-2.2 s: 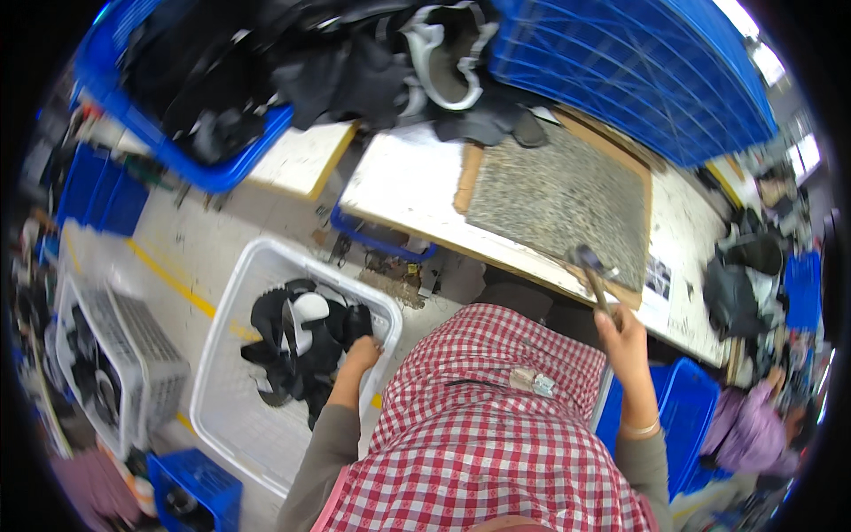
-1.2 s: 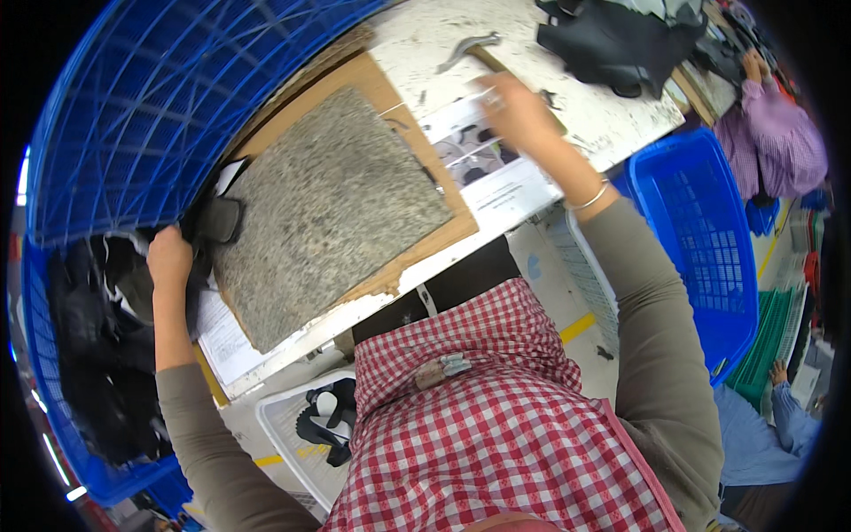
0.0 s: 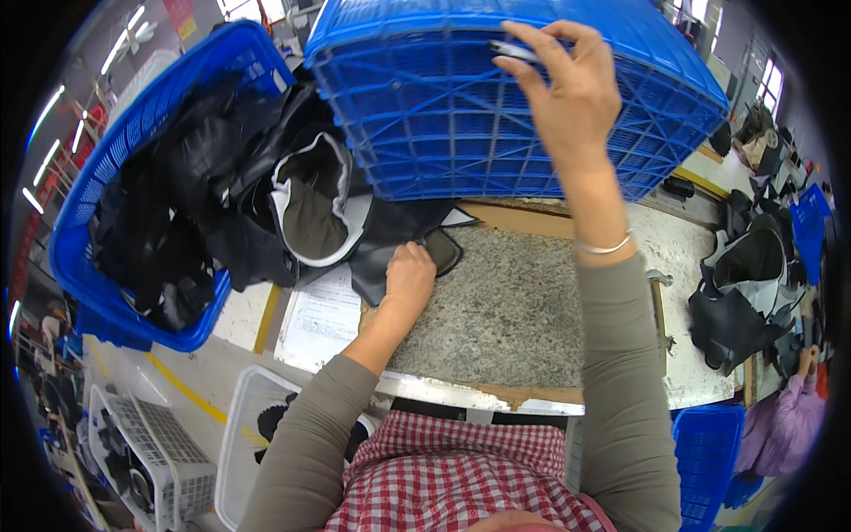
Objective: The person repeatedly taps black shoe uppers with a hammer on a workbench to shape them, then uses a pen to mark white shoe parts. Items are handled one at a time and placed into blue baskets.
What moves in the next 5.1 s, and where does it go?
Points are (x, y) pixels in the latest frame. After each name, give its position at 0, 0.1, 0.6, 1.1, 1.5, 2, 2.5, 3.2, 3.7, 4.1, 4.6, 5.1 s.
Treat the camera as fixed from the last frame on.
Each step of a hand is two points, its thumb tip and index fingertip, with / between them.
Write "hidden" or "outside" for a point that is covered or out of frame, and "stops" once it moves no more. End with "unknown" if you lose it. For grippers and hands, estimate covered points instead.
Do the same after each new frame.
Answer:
ballpoint pen: (516, 52) (516, 54) hidden hidden hidden (564, 314) (568, 331) (571, 347) (570, 359) (570, 356) (583, 363) (577, 369)
large blue plastic crate: (512, 106) (501, 106) (482, 107) (506, 128) (508, 140) (552, 181) stops
black shoe upper with olive and white lining: (402, 239) (401, 240) (401, 229) (368, 223) (132, 208) (315, 271) (516, 308) (507, 296) (504, 296) (504, 297) (524, 303) (698, 262)
left hand: (417, 265)/(412, 260) (420, 266)/(415, 260) (402, 273)/(400, 268) (295, 234)/(296, 225) (136, 263)/(136, 254) (334, 238)/(360, 228) (397, 291)/(393, 276) (526, 338)/(522, 313) (517, 327)/(521, 312) (518, 327)/(521, 310) (487, 265)/(480, 251) (425, 275)/(445, 244)
right hand: (513, 59)/(514, 31) (508, 56)/(500, 29) (474, 18)/outside (475, 21)/outside (478, 31)/(487, 12) (519, 316)/(492, 304) (547, 328)/(551, 326) (586, 324)/(556, 333) (539, 344)/(551, 352) (537, 344)/(548, 354) (556, 351)/(565, 360) (550, 357)/(560, 364)

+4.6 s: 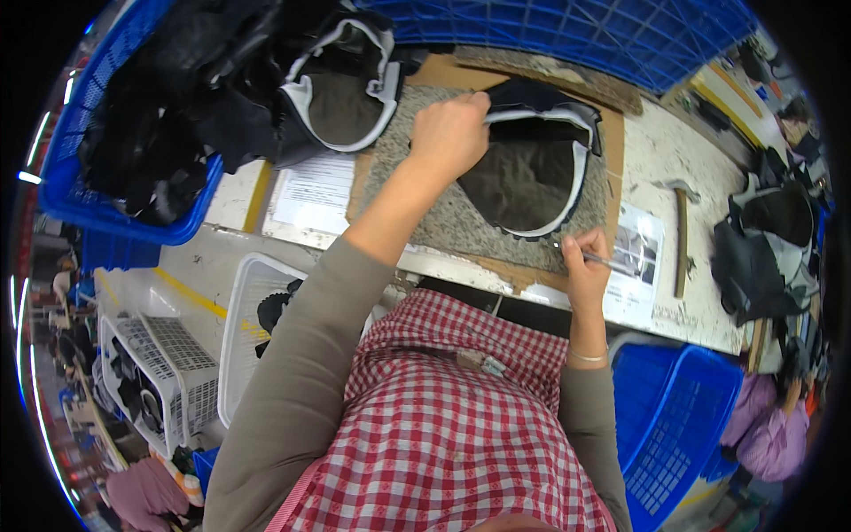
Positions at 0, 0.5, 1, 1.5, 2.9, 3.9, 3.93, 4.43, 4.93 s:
ballpoint pen: (596, 258) (589, 264) (592, 250) (686, 236) (657, 261) (556, 218) (554, 218) (592, 276) (625, 250)
black shoe upper with olive and white lining: (529, 157) (741, 169) (741, 169) (741, 169) (651, 152) (672, 249) stops
black shoe upper with olive and white lining: (340, 86) (340, 86) (329, 27) (488, 162) (473, 134) (477, 148) (475, 147) (501, 142) (645, 175)
left hand: (491, 124)/(483, 108) (420, 137)/(445, 103) (284, 8)/(291, 3) (482, 257)/(479, 228) (510, 197)/(508, 166) (505, 188)/(512, 167) (505, 189)/(512, 167) (447, 88)/(447, 79) (312, 106)/(271, 98)
right hand: (566, 239)/(576, 251) (559, 244)/(570, 254) (579, 230)/(584, 246) (676, 194)/(675, 190) (662, 231)/(642, 226) (519, 199)/(533, 212) (520, 199)/(533, 212) (575, 245)/(558, 242) (612, 206)/(606, 190)

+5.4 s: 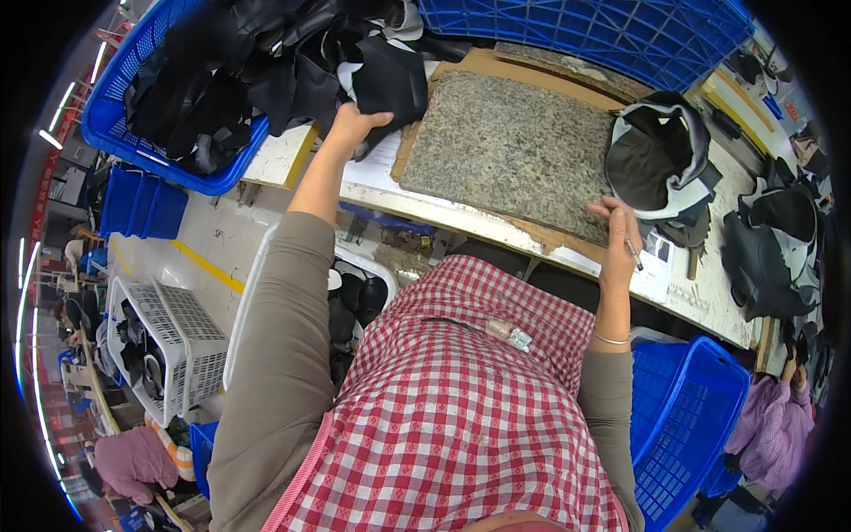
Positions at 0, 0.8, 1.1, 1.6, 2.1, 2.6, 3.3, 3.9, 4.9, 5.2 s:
ballpoint pen: (630, 247) (592, 197) (571, 181) (569, 182) (579, 206) (609, 236) (625, 224) (504, 153) (624, 167) (610, 165)
black shoe upper with olive and white lining: (386, 82) (509, 113) (504, 120) (506, 125) (509, 111) (653, 122) (643, 127) stops
black shoe upper with olive and white lining: hidden hidden hidden hidden hidden hidden (310, 86) (461, 93) (553, 119) (545, 119)
black shoe upper with olive and white lining: hidden hidden hidden hidden hidden hidden hidden (324, 155) (443, 174) (435, 182)
left hand: (395, 115)/(382, 109) (520, 170)/(511, 146) (520, 163)/(510, 148) (524, 166)/(513, 147) (479, 86)/(477, 70) (606, 102)/(601, 75) (301, 89)/(310, 76) (424, 46)/(446, 23) (372, 124)/(405, 128) (457, 169)/(442, 167)
right hand: (617, 209)/(605, 199) (564, 177)/(554, 172) (537, 164)/(547, 177) (539, 166)/(550, 179) (545, 184)/(551, 193) (579, 197)/(578, 188) (606, 194)/(593, 194) (466, 156)/(513, 120) (597, 138)/(603, 126) (588, 135)/(595, 124)

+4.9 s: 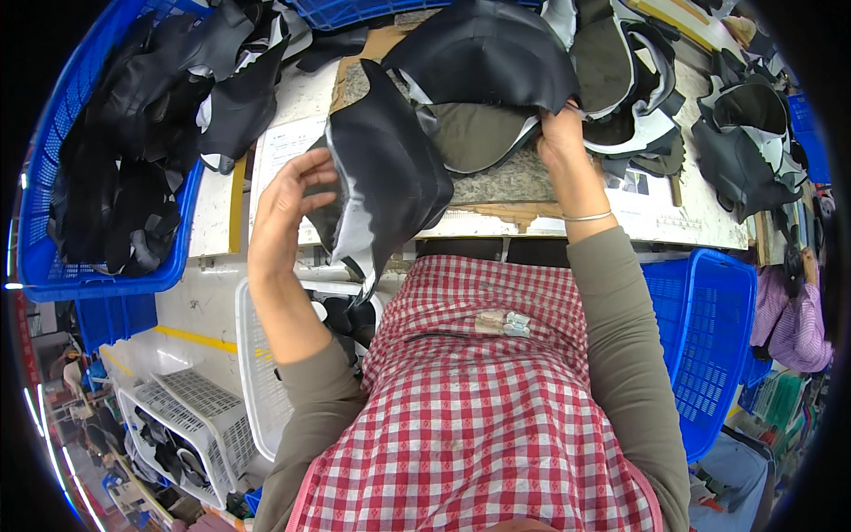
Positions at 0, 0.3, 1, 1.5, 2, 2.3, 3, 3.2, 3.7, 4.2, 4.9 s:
ballpoint pen: (574, 108) (560, 112) (567, 68) (573, 159) (538, 170) (535, 169) (615, 227) (626, 233) (577, 97) (593, 98) (547, 161)
black shoe upper with olive and white lining: (481, 80) (474, 84) (447, 90) (424, 116) (424, 122) (423, 124) (445, 128) (463, 137) (590, 30) (587, 50) (587, 50)
black shoe upper with olive and white lining: (383, 180) (377, 192) (197, 192) (243, 165) (243, 165) (243, 165) (243, 165) (243, 165) (243, 165) (246, 161) (400, 106)
left hand: (281, 173)/(321, 155) (393, 185)/(377, 182) (154, 157)/(165, 156) (461, 166)/(456, 141) (460, 160)/(455, 143) (459, 159)/(454, 142) (393, 77)/(379, 60) (428, 77)/(413, 85) outside (243, 211)/(226, 196) (439, 168)/(424, 138)
right hand: (536, 86)/(539, 70) (527, 86)/(530, 71) (511, 57)/(505, 53) (519, 148)/(505, 146) (494, 166)/(508, 169) (493, 165)/(508, 171) (588, 202)/(576, 208) (606, 208)/(586, 202) (545, 76)/(535, 47) (568, 69)/(558, 52) (509, 151)/(512, 151)

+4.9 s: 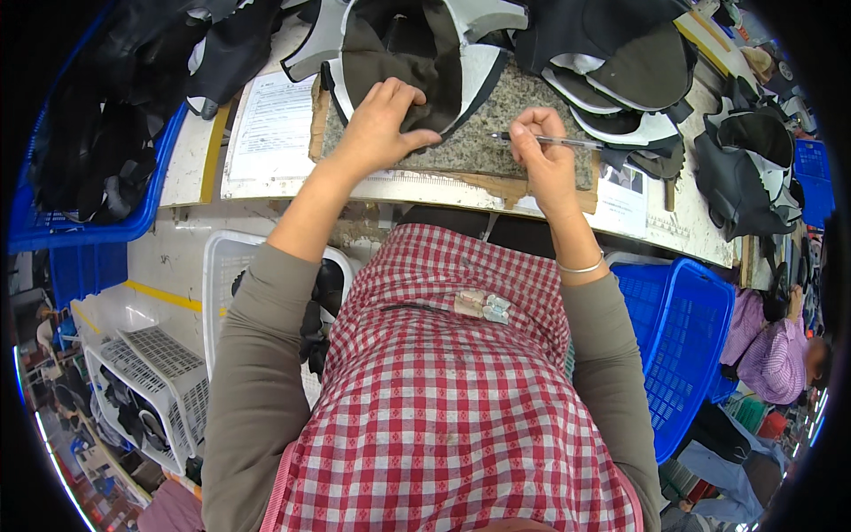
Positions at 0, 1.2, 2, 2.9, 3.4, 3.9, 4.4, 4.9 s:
ballpoint pen: (548, 140) (570, 168) (564, 134) (541, 145) (576, 146) (588, 169) (561, 154) (550, 154)
black shoe upper with olive and white lining: (402, 64) (368, 65) (634, 50) outside stops
black shoe upper with olive and white lining: (233, 56) (233, 56) (233, 56) (401, 57) (500, 93) (490, 73) (488, 74) (527, 43)
left hand: (431, 133)/(421, 101) (313, 46)/(320, 42) (675, 2)/(663, 19) outside (479, 186)/(485, 123) (516, 122)/(491, 93) (514, 118)/(493, 88) (552, 122)/(541, 83)
right hand: (510, 124)/(513, 125) (547, 141)/(533, 140) (527, 120)/(530, 105) (508, 99)/(498, 83) (537, 121)/(536, 94) (549, 142)/(541, 136) (520, 133)/(534, 147) (509, 135)/(509, 128)

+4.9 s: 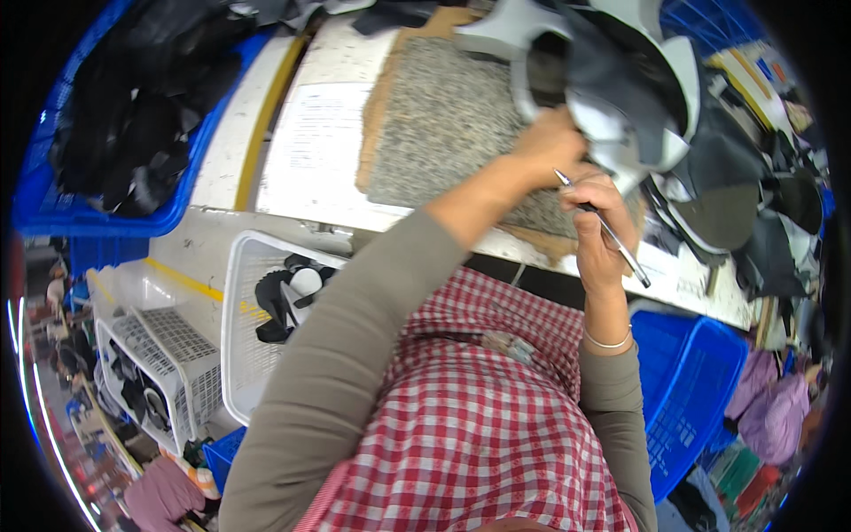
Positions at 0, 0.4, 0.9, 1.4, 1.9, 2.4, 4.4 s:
ballpoint pen: (605, 229) (610, 175) (612, 174) (602, 200) (604, 201) (542, 198) (642, 176)
black shoe upper with olive and white lining: (592, 93) (615, 109) stops
black shoe upper with olive and white lining: hidden outside outside (429, 92) (437, 98) (474, 118) (643, 61)
black shoe upper with olive and white lining: hidden hidden hidden (265, 167) (265, 167) (265, 167) (445, 96)
left hand: (605, 178)/(598, 135) (344, 32)/(333, 26) (293, 7)/(296, 10) (503, 188)/(511, 162) (380, 155)/(382, 130) (491, 124)/(488, 109) (418, 129)/(417, 117)
right hand: (569, 203)/(568, 193) (592, 153)/(578, 142) (592, 151)/(577, 147) (575, 165)/(570, 147) (578, 167)/(571, 154) (484, 180)/(501, 189) (595, 98)/(588, 85)

